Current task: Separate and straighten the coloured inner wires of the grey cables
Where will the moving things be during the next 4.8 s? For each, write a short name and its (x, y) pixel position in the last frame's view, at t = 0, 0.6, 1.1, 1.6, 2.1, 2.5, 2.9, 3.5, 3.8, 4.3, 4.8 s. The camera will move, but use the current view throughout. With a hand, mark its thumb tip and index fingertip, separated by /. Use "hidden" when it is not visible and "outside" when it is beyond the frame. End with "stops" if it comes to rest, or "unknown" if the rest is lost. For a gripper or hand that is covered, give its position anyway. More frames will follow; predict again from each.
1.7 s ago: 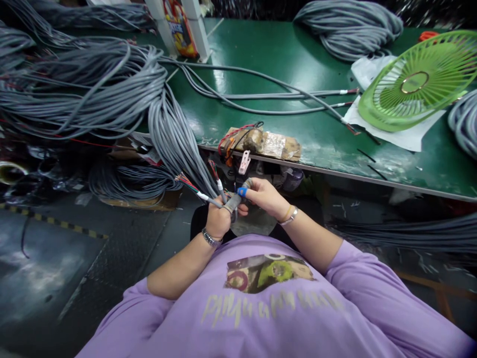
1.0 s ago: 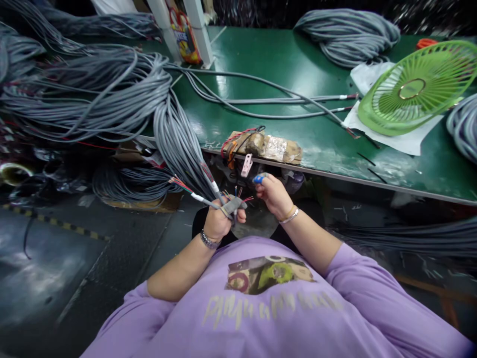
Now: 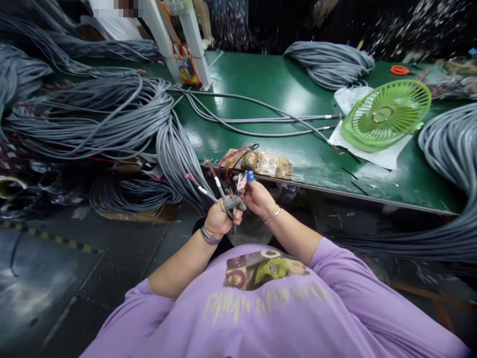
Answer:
grey cable ends with coloured inner wires: (223, 202) (222, 209) (222, 205) (222, 205) (222, 206) (223, 209) (222, 207) (225, 212) (221, 213) (223, 206) (224, 205)
right hand: (248, 169)/(239, 181) (250, 169)/(237, 182) (247, 173)/(240, 183) (247, 169)/(239, 182) (246, 170)/(239, 181) (250, 170)/(237, 183) (245, 175)/(240, 185) (239, 201)/(244, 201) (239, 200)/(244, 202) (250, 167)/(239, 180) (251, 165)/(241, 178)

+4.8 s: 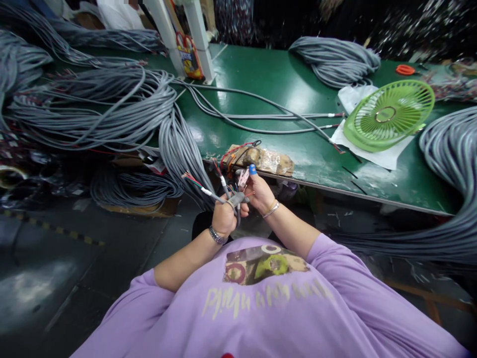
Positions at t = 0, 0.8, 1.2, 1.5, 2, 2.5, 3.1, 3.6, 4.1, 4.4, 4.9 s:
left hand: (244, 193)/(244, 199) (238, 191)/(239, 197) (240, 191)/(241, 198) (238, 194)/(238, 201) (250, 207)/(246, 211) (245, 205)/(244, 209) (240, 195)/(243, 199) (245, 193)/(246, 200) (239, 196)/(241, 201) (237, 190)/(240, 195) (242, 191)/(243, 194)
right hand: (253, 161)/(242, 174) (249, 167)/(242, 181) (249, 163)/(240, 176) (248, 169)/(239, 184) (241, 198)/(243, 199) (240, 200)/(244, 200) (249, 170)/(244, 183) (251, 161)/(242, 176) (253, 165)/(239, 179) (249, 167)/(242, 181) (250, 166)/(239, 178)

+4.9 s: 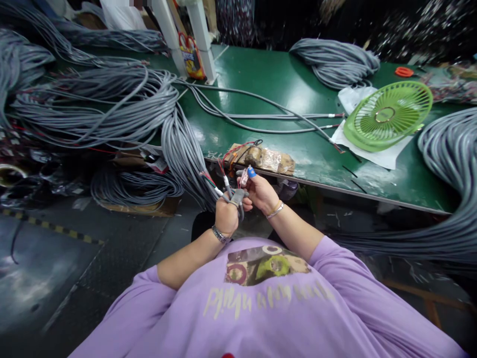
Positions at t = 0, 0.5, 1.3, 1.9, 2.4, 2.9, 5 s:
grey cable ends with coloured inner wires: (228, 197) (224, 202) (228, 196) (222, 206) (238, 218) (208, 242) (200, 256)
left hand: (244, 188)/(244, 192) (240, 194)/(242, 197) (245, 190)/(245, 193) (240, 200)/(247, 201) (251, 226)/(253, 221) (201, 240)/(206, 229) (213, 241)/(226, 224)
right hand: (252, 164)/(240, 177) (248, 169)/(242, 177) (255, 162)/(240, 175) (261, 177)/(255, 184) (245, 216)/(243, 213) (264, 216)/(263, 217) (236, 234)/(223, 229)

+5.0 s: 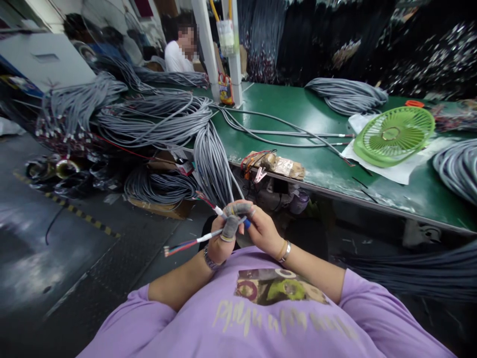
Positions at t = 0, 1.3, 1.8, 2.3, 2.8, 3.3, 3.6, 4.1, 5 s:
grey cable ends with coloured inner wires: (216, 231) (169, 214) (238, 199) (239, 209) (239, 209) (242, 209) (235, 204) stops
right hand: (247, 222)/(237, 214) (252, 203)/(247, 201) (242, 212)/(243, 216) (254, 205)/(250, 205) (254, 201)/(254, 202) (251, 201)/(255, 204) (252, 201)/(257, 207) (251, 197)/(251, 199) (267, 183)/(264, 192)

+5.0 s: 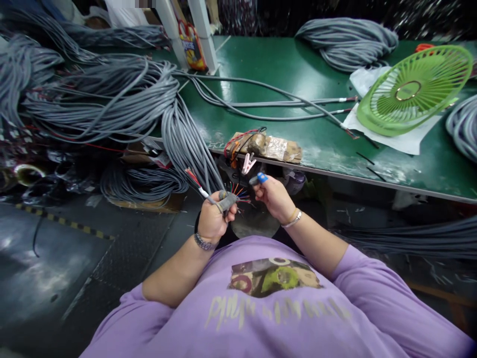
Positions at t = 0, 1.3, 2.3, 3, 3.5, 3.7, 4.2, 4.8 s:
grey cable ends with coloured inner wires: (221, 202) (230, 186) stops
left hand: (237, 196)/(232, 202) (249, 186)/(243, 190) (247, 183)/(241, 188) (246, 181)/(241, 187) (247, 182)/(241, 187) (246, 184)/(241, 191) (245, 182)/(240, 187) (245, 181)/(241, 187)
right hand: (257, 173)/(255, 184) (263, 148)/(243, 163) (257, 149)/(245, 162) (256, 152)/(243, 165) (256, 149)/(245, 164) (261, 151)/(244, 164) (253, 155)/(246, 166) (255, 150)/(245, 164)

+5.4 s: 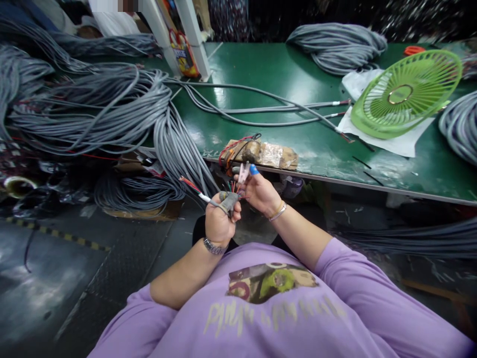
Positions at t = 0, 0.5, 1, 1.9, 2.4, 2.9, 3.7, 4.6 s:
right hand: (252, 162)/(239, 171) (249, 163)/(240, 174) (254, 159)/(240, 173) (251, 160)/(241, 172) (251, 157)/(242, 169) (252, 169)/(243, 187) (259, 179)/(256, 182) (243, 198)/(245, 196)

